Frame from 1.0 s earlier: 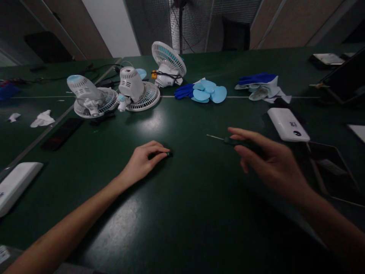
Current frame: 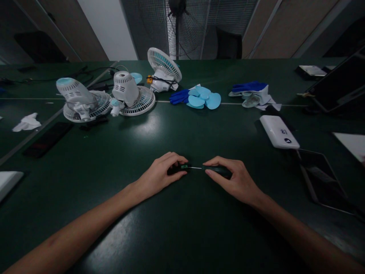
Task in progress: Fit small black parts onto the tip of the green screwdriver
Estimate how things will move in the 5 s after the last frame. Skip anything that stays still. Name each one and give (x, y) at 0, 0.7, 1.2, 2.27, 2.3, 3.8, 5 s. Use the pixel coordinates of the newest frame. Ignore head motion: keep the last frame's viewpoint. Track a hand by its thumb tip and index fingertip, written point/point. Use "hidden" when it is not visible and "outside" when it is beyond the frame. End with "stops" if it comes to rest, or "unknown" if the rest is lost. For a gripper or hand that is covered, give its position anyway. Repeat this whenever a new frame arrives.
small black part with green marking: (180, 167) (182, 169) (118, 127) hidden hidden hidden hidden
left hand: (183, 173)/(188, 164) (184, 175)/(191, 167) (120, 132)/(123, 126) (97, 128)/(96, 124) (98, 129)/(97, 125) (95, 130)/(94, 125) (101, 130)/(100, 125)
right hand: (208, 172)/(203, 167) (212, 169)/(206, 163) (214, 167)/(208, 162) (212, 168)/(207, 163) stops

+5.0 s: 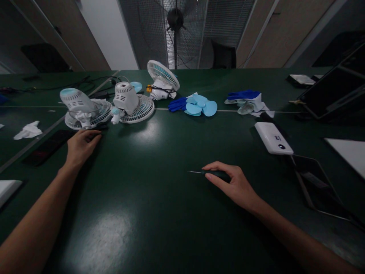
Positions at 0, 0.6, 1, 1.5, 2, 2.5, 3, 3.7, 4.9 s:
small black part with green marking: hidden (119, 137) (117, 134) (130, 138) (178, 176) (178, 177) (179, 177) (178, 190) (82, 148)
left hand: (101, 137)/(100, 132) (119, 138)/(118, 135) (119, 135)/(119, 133) (133, 143)/(136, 135) (182, 182)/(190, 173) (183, 182)/(188, 177) (183, 182)/(188, 177) (170, 194)/(180, 187) (80, 154)/(83, 146)

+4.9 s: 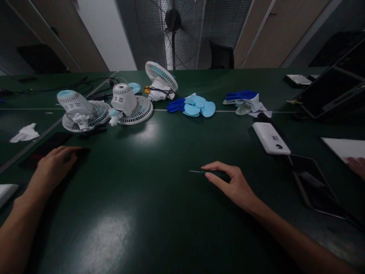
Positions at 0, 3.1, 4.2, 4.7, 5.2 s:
small black part with green marking: (80, 151) hidden hidden (89, 149) (96, 149)
left hand: (77, 157)/(81, 149) (88, 150)/(85, 147) (90, 153)/(84, 152) (92, 154)/(87, 149) (100, 152)/(97, 148)

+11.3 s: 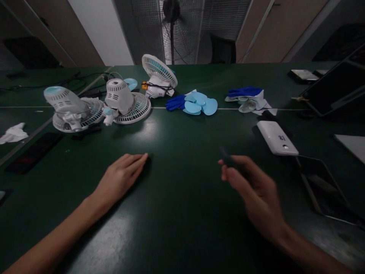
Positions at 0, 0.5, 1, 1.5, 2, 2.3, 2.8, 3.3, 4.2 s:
green screwdriver: (228, 159) (207, 182) (211, 188) (189, 176) (189, 178) (210, 177) (205, 183) (208, 173) (209, 173)
small black part with green marking: hidden (177, 181) (177, 181) (172, 183) (171, 183) (173, 182) (173, 181) (175, 182) (93, 146)
left hand: (143, 168)/(148, 156) (178, 187)/(186, 174) (177, 185)/(185, 178) (178, 186)/(182, 181) (177, 187)/(182, 182) (178, 186)/(183, 179) (177, 184)/(183, 179) (176, 187)/(184, 179) (95, 152)/(92, 143)
right hand: (220, 174)/(212, 168) (207, 186)/(201, 177) (210, 191)/(206, 190) (187, 183)/(185, 183) (185, 184)/(184, 182) (205, 179)/(202, 176) (201, 185)/(198, 181) (205, 176)/(202, 175) (206, 175)/(202, 173)

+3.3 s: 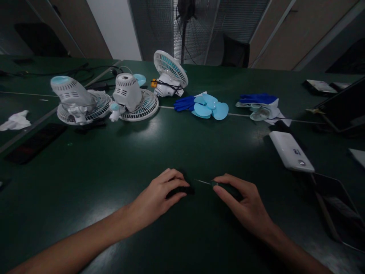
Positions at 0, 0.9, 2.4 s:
small black part with green marking: (182, 190) (97, 142) (97, 140)
left hand: (184, 196)/(192, 188) (99, 149)/(96, 139) (102, 142)/(98, 137)

